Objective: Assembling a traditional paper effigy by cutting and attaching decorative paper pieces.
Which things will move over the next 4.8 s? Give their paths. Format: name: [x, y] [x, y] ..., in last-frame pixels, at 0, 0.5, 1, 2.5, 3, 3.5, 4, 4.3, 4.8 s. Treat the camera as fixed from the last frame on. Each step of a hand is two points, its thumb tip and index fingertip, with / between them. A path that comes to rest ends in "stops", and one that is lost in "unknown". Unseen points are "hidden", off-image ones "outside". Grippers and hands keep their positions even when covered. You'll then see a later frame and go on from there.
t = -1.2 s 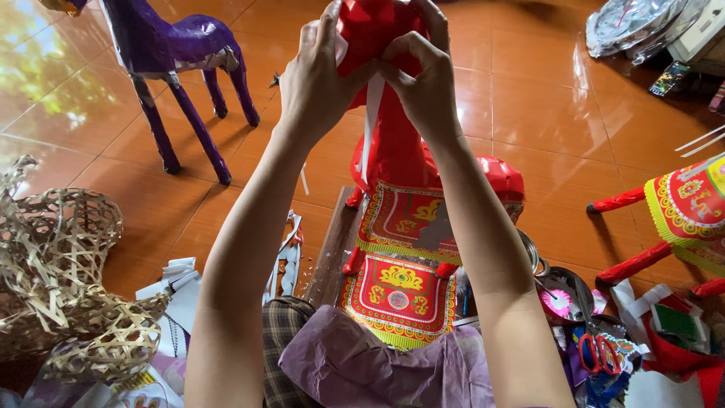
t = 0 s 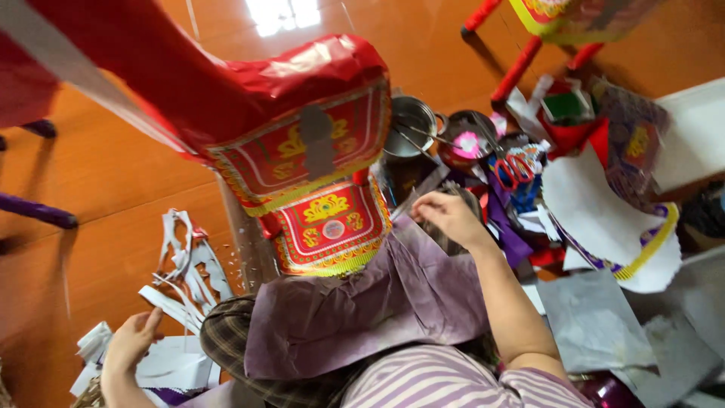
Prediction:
small patterned paper cutout with a white back: hidden hidden hidden [525, 144] [408, 119] [396, 133] [385, 146] [359, 169] [319, 201]
left hand: [159, 307]/[150, 319] [229, 232]/[216, 232] [259, 241]/[259, 247] [275, 246]/[271, 248] [273, 243]/[268, 243] [274, 241]/[269, 245] [278, 236]/[277, 232] [321, 206]/[311, 177] [306, 205]/[305, 212]

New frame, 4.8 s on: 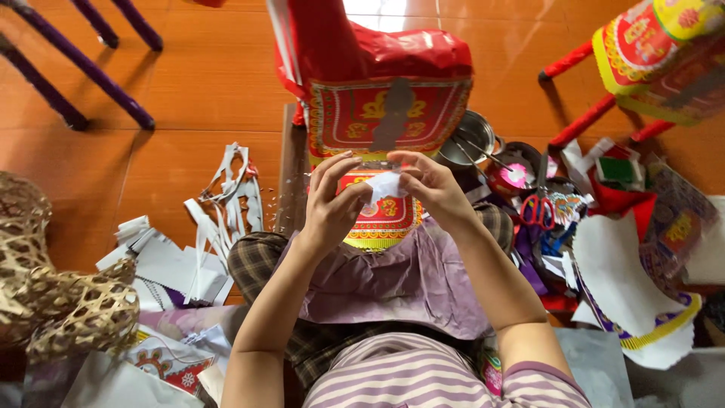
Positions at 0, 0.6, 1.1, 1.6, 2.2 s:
small patterned paper cutout with a white back: [385, 185] [322, 60] outside outside hidden
left hand: [371, 185]/[370, 190] [306, 95]/[263, 59] outside unknown
right hand: [394, 183]/[388, 153] [329, 57]/[337, 55] outside outside [376, 223]/[368, 219]

